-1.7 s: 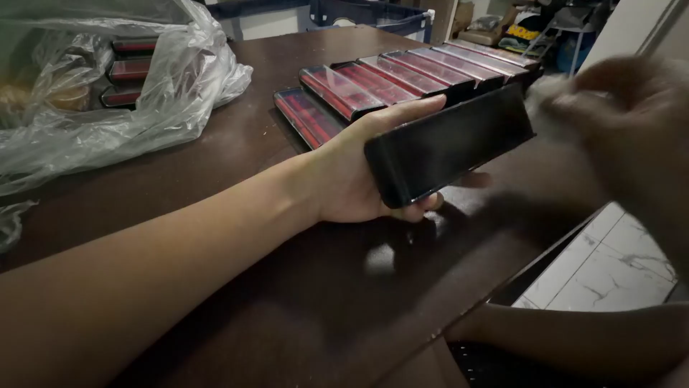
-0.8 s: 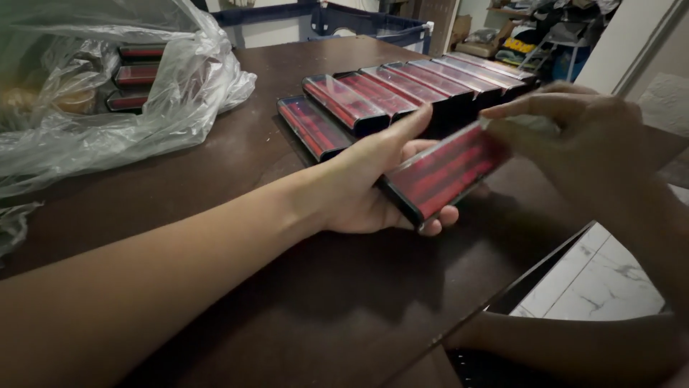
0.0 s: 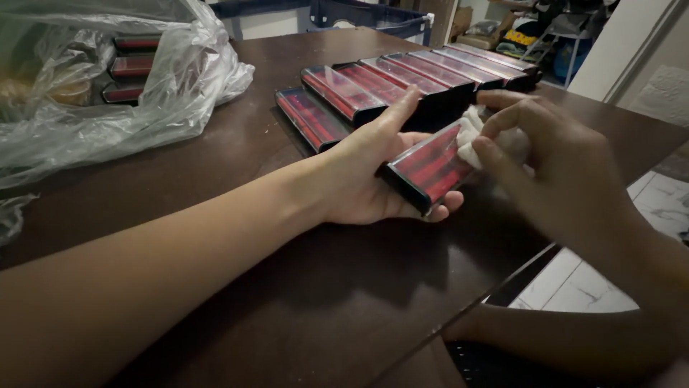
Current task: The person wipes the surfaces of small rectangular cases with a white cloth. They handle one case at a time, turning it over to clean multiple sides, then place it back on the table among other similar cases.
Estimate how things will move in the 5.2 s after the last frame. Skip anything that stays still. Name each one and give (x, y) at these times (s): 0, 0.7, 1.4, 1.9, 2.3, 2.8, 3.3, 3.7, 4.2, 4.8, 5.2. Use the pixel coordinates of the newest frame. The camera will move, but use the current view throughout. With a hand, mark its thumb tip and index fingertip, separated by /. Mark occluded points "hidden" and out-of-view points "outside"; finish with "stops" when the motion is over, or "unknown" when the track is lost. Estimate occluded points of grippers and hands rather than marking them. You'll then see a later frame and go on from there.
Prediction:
crumpled white cloth: (484, 138) (502, 139) (495, 151) (510, 139) (501, 136) (446, 166) (479, 185) (473, 194) (523, 137) (465, 165) (454, 166)
left hand: (407, 91)/(464, 150) (406, 88)/(473, 151) (410, 83)/(476, 148) (413, 89)/(475, 149) (413, 83)/(469, 149) (410, 80)/(463, 145) (413, 82)/(472, 149) stops
right hand: (476, 141)/(487, 126) (507, 153)/(508, 76) (519, 154)/(496, 85) (514, 128)/(509, 83) (495, 124)/(485, 97) (479, 188)/(438, 149) (490, 210)/(458, 157) (503, 219)/(457, 176) (529, 150)/(498, 103) (500, 194)/(474, 138) (491, 199)/(459, 151)

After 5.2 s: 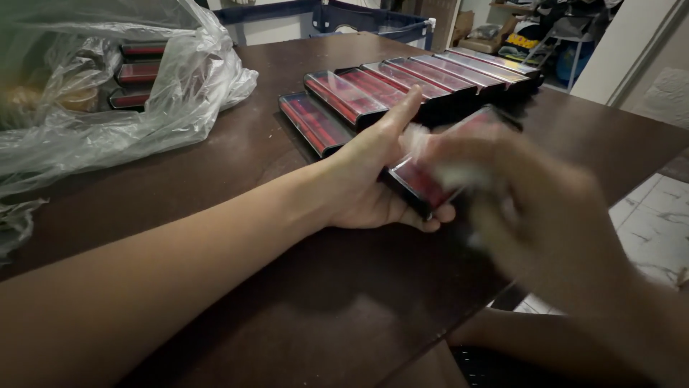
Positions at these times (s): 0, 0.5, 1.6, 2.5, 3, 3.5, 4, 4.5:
black case with clear lid and red contents: (449, 161) (451, 166) (449, 156) (441, 161) (440, 157) (436, 157) (435, 158) (444, 163)
crumpled white cloth: (454, 172) (464, 180) (504, 121) (450, 147) (482, 126) (468, 130) (467, 131) (469, 122)
left hand: (417, 87)/(471, 153) (420, 95)/(474, 160) (415, 86)/(476, 145) (415, 91)/(465, 151) (413, 90)/(475, 149) (411, 87)/(467, 155) (408, 93)/(467, 154) (416, 137)/(462, 159)
right hand: (491, 205)/(459, 157) (493, 219)/(473, 164) (554, 129)/(513, 123) (464, 174)/(457, 136) (497, 143)/(487, 121) (481, 142)/(472, 126) (484, 143)/(475, 128) (487, 123)/(470, 114)

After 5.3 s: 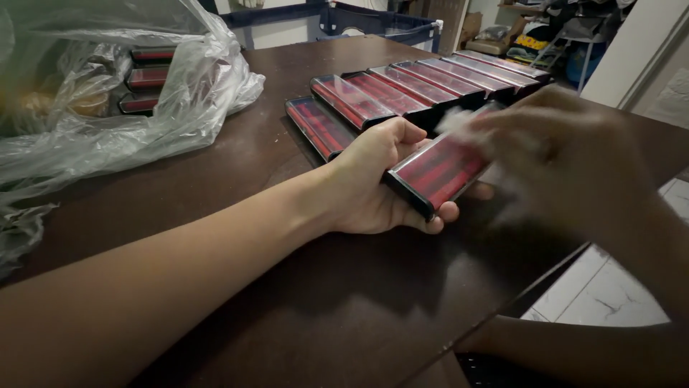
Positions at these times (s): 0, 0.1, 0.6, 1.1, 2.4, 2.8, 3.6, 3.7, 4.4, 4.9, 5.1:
black case with clear lid and red contents: (447, 161) (452, 161) (449, 162) (448, 161) (455, 150) (445, 157) (444, 165) (443, 161) (462, 166) (454, 159) (456, 154)
crumpled white cloth: (474, 129) (494, 119) (466, 118) (467, 122) (457, 142) (457, 130) (452, 138) (440, 162) (495, 132) (468, 132) (463, 156)
left hand: (421, 138)/(472, 159) (421, 139)/(473, 162) (422, 133)/(469, 161) (416, 103)/(478, 150) (423, 99)/(472, 154) (419, 101)/(472, 155) (419, 104)/(470, 163) (420, 103)/(467, 165) (418, 102)/(479, 166) (427, 127)/(460, 166) (433, 128)/(463, 162)
right hand: (481, 137)/(473, 120) (501, 122)/(488, 106) (473, 132)/(474, 117) (496, 127)/(461, 107) (471, 199)/(461, 171) (476, 171)/(469, 147) (472, 159)/(463, 135) (459, 196)/(448, 169) (485, 132)/(495, 122) (468, 133)/(476, 120) (474, 169)/(477, 153)

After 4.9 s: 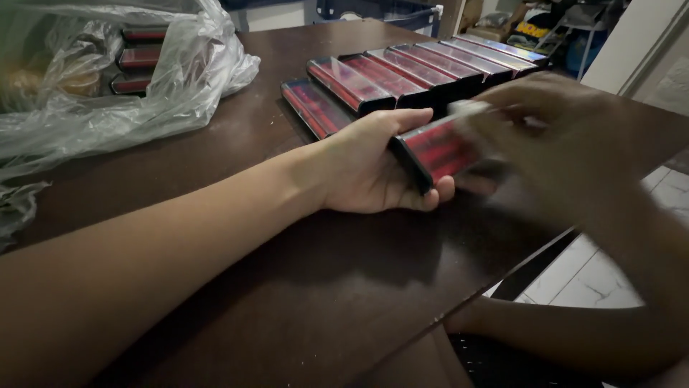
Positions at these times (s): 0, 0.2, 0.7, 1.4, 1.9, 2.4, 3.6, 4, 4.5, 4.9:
black case with clear lid and red contents: (454, 143) (456, 138) (458, 153) (439, 162) (430, 172) (462, 154) (466, 158) (461, 165) stops
crumpled white cloth: (469, 116) (465, 140) (489, 139) (451, 144) (434, 158) (508, 110) (503, 152) (493, 158) (510, 147) (497, 156)
left hand: (428, 111)/(461, 151) (434, 113)/(464, 147) (437, 123)/(475, 161) (424, 80)/(472, 154) (418, 77)/(456, 144) (424, 80)/(475, 151) (434, 75)/(480, 157) (443, 79)/(480, 159) stops
right hand: (470, 116)/(478, 103) (475, 153)/(478, 137) (492, 148)/(497, 141) (457, 145)/(449, 130) (435, 170)/(430, 144) (495, 107)/(519, 92) (494, 157)/(489, 133) (496, 175)/(472, 135) (499, 149)/(489, 127) (507, 163)/(480, 132)

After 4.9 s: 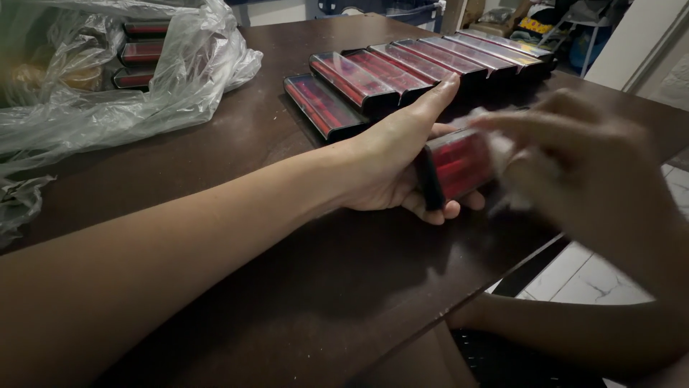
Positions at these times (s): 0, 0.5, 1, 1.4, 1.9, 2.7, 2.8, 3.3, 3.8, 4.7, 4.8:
crumpled white cloth: (504, 149) (530, 158) (490, 190) (506, 181) (520, 161) (527, 159) (502, 180) (529, 157) (508, 173) (507, 177) (530, 161)
left hand: (450, 75)/(484, 149) (453, 76)/(486, 151) (455, 75)/(483, 152) (450, 128)/(468, 164) (452, 126)/(476, 164) (453, 130)/(474, 165) (451, 127)/(469, 164) (454, 133)/(476, 169) (451, 130)/(474, 168) (450, 127)/(478, 169) (448, 131)/(470, 168)
right hand: (514, 156)/(487, 125) (521, 143)/(495, 112) (499, 185)/(471, 142) (529, 172)/(501, 134) (538, 150)/(521, 119) (536, 139)/(510, 111) (527, 162)/(495, 126) (543, 141)/(517, 109) (528, 163)/(501, 128) (521, 162)/(488, 120) (540, 147)/(517, 103)

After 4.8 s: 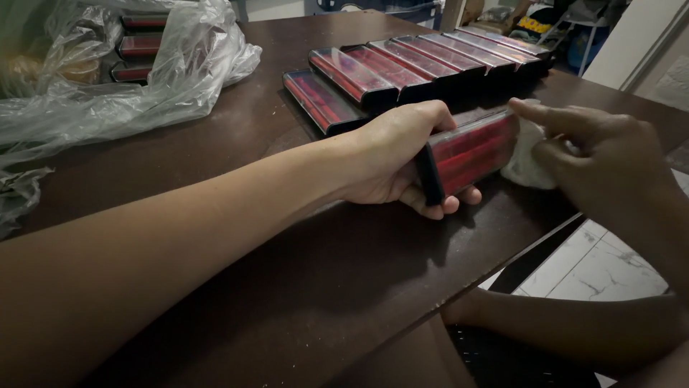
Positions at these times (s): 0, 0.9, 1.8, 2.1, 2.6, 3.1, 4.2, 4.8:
black case with clear lid and red contents: (476, 151) (467, 152) (476, 146) (471, 143) (460, 149) (459, 143) (465, 137) (456, 136)
crumpled white cloth: (527, 156) (508, 157) (522, 130) (495, 137) (500, 150) (483, 167) (486, 161) (486, 150)
left hand: (447, 125)/(468, 162) (449, 122)/(471, 163) (445, 122)/(474, 158) (445, 119)/(473, 157) (433, 123)/(456, 156) (431, 113)/(453, 148) (438, 112)/(457, 143) (427, 109)/(459, 147)
right hand: (537, 142)/(515, 98) (487, 168)/(482, 126) (516, 122)/(508, 101) (497, 143)/(486, 118) (526, 172)/(495, 121) (512, 195)/(459, 141) (510, 188)/(471, 137) (511, 167)/(471, 126)

